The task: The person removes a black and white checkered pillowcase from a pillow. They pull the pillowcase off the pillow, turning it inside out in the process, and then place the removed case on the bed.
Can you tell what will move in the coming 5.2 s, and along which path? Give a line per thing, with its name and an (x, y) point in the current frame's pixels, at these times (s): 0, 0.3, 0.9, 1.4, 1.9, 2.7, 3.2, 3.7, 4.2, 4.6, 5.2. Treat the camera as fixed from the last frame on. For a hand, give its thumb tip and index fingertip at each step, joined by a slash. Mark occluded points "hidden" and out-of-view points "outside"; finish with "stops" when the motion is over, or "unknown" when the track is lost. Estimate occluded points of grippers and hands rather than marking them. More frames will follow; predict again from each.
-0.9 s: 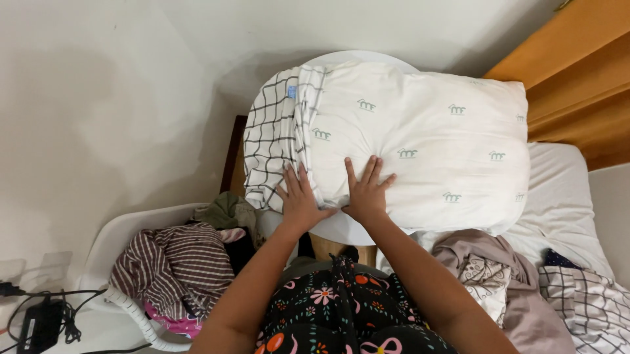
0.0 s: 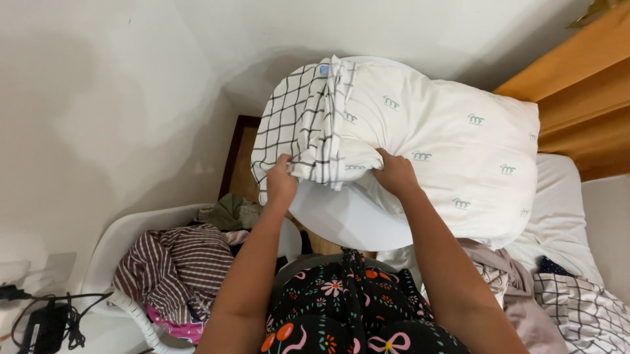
black and white checkered pillowcase: (300, 126) (283, 120) (272, 110) (269, 108) (268, 103) (298, 26) (335, 106) (366, 144) (385, 194) (463, 307) outside
white pillow with green logos: (418, 149) (417, 151) (402, 151) (391, 150) (387, 156) (400, 165) (416, 164) stops
left hand: (291, 170)/(289, 155) (240, 146)/(245, 142) (314, 125)/(308, 103) (321, 111)/(305, 80) (334, 97)/(328, 84) (317, 38)/(287, 15) (384, 151)/(382, 138) (399, 151)/(408, 153) (435, 229)/(451, 202) outside/(557, 339) outside
right hand: (374, 170)/(377, 148) (375, 174)/(379, 154) (351, 201)/(355, 163) (352, 133)/(362, 111) (334, 116)/(353, 101) (350, 129)/(364, 113) (429, 148)/(404, 143) (456, 186)/(434, 176) (450, 269)/(440, 243) outside outside

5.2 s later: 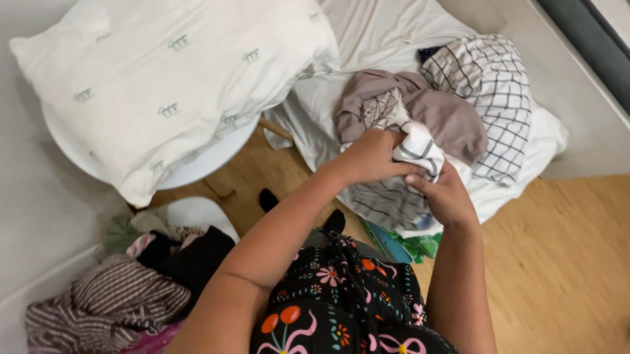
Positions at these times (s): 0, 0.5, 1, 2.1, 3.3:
black and white checkered pillowcase: (404, 179) (400, 159) (327, 149) (179, 182) outside
left hand: (415, 172)/(413, 153) (323, 180)/(320, 164) (325, 175)/(321, 141) (116, 270)/(121, 272) outside
right hand: (410, 180)/(421, 145) (449, 135)/(441, 117) (348, 158)/(343, 134) (236, 115)/(263, 104) (83, 330)/outside

